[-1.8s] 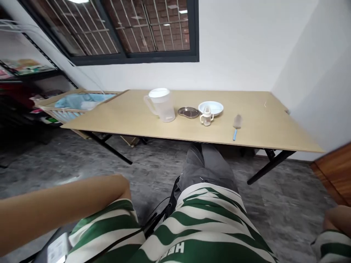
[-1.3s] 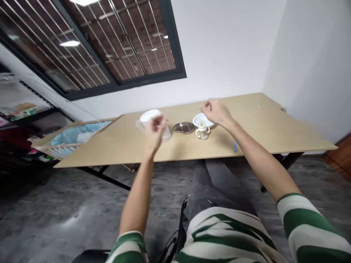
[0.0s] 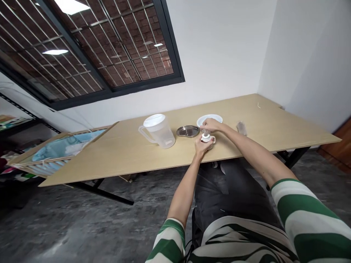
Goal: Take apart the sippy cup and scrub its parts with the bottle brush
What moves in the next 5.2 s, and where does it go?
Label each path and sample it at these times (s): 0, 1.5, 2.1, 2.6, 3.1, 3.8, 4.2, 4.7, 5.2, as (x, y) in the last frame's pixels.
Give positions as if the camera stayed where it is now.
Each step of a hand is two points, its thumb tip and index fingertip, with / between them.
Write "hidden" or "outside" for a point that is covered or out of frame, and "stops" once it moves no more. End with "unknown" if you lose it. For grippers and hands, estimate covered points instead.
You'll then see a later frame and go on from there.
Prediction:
clear sippy cup cap: (206, 132) (207, 125) hidden hidden hidden hidden hidden hidden hidden
cream screw collar ring: (206, 138) (206, 138) (205, 137) (204, 136) (202, 136) (205, 127) (210, 128) (214, 123) (216, 120)
right hand: (202, 129)/(206, 130) (204, 125)/(209, 123) (200, 138)/(207, 133) (207, 139)/(204, 137) (200, 141)/(197, 133) (201, 129)/(204, 129) (203, 125)/(208, 132) (217, 116)/(214, 121) (214, 113)/(214, 116)

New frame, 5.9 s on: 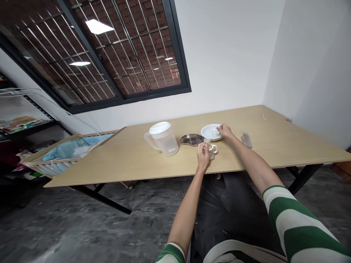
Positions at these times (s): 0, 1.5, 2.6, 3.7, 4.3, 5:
clear silicone spout with straw: (207, 141) (207, 140) (219, 128) (222, 132) (220, 131) hidden
left hand: (207, 146)/(209, 146) (207, 146)/(210, 146) (210, 145)/(203, 141) (216, 148)/(206, 142) stops
right hand: (217, 128)/(219, 127) (207, 129)/(209, 132) (218, 122)/(222, 120) (224, 132)/(231, 125) (221, 133)/(222, 130) (240, 121)/(239, 128)

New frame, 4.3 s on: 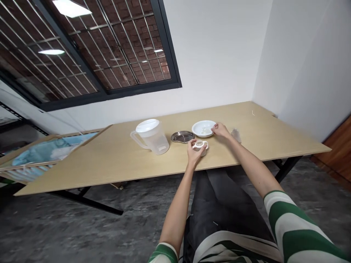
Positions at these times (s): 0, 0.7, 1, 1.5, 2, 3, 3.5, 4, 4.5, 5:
translucent pitcher with white lid: (152, 137) (152, 137) (152, 137) (152, 137) (152, 137) (152, 137) (151, 140) (166, 127) (185, 127) (185, 128)
left hand: (205, 146)/(196, 140) (206, 146)/(196, 140) (206, 146)/(196, 140) (202, 145)/(193, 139) (202, 146)/(193, 140) (150, 136)/(140, 136) (131, 131)/(138, 138) (149, 108)/(147, 119) (187, 114)/(177, 117) (191, 116)/(183, 118)
right hand: (211, 130)/(213, 127) (229, 118)/(228, 125) (238, 140)/(242, 146) (234, 146)/(239, 145) (233, 149)/(238, 147) (233, 150)/(238, 149) (231, 150)/(237, 149) stops

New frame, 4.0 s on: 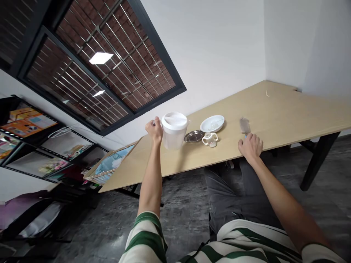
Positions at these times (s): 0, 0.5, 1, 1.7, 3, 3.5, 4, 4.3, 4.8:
translucent pitcher with white lid: (174, 130) (189, 127) (191, 128) (193, 127) (192, 126) (181, 128) (175, 117) (197, 116) (189, 114)
left hand: (156, 118)/(156, 127) (186, 115)/(178, 120) (192, 116)/(185, 120) (194, 116)/(187, 118) (192, 115)/(185, 117) (166, 113)/(166, 122) (159, 102)/(159, 111) (198, 104)/(192, 107) (195, 106)/(188, 108)

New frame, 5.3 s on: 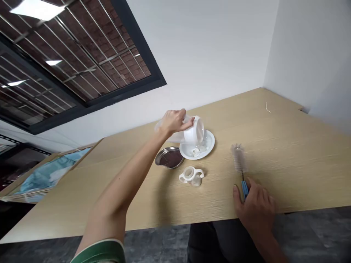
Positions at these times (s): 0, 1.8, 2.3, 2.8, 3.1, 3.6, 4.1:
bottle brush with blue handle: (241, 167) (241, 168) (241, 168) (241, 168) (242, 164) (245, 158) (252, 156)
translucent pitcher with white lid: (185, 131) (114, 179) (124, 174) (123, 173) stops
left hand: (192, 119)/(183, 119) (71, 178)/(80, 185) (91, 168)/(98, 178) unknown
right hand: (236, 186)/(249, 180) (239, 188)/(250, 180) (238, 187)/(250, 179) (241, 185)/(252, 178) (246, 183)/(251, 183) (253, 174)/(254, 174) (257, 175)/(257, 176)

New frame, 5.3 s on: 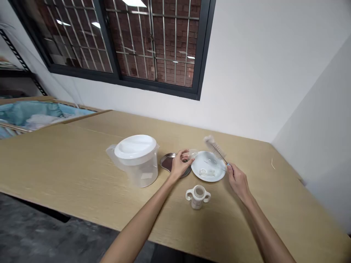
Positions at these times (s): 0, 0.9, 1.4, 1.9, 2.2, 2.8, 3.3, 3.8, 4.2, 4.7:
bottle brush with blue handle: (219, 153) (209, 162) (213, 159) (213, 159) (217, 157) (213, 162) (215, 161) (218, 160) (216, 161) (215, 163)
left hand: (194, 158)/(188, 151) (198, 163)/(189, 155) (195, 160)/(194, 156) (194, 160)/(193, 154) (189, 153)/(192, 156) (195, 160)/(190, 153) (197, 163)/(190, 150) (195, 161)/(191, 150) (194, 159)/(193, 149) (193, 158)/(192, 149)
right hand: (229, 166)/(226, 164) (226, 176)/(223, 170) (228, 176)/(224, 170) (226, 178)/(223, 171) (228, 176)/(225, 170) (225, 178)/(223, 172) (226, 176)/(224, 172) stops

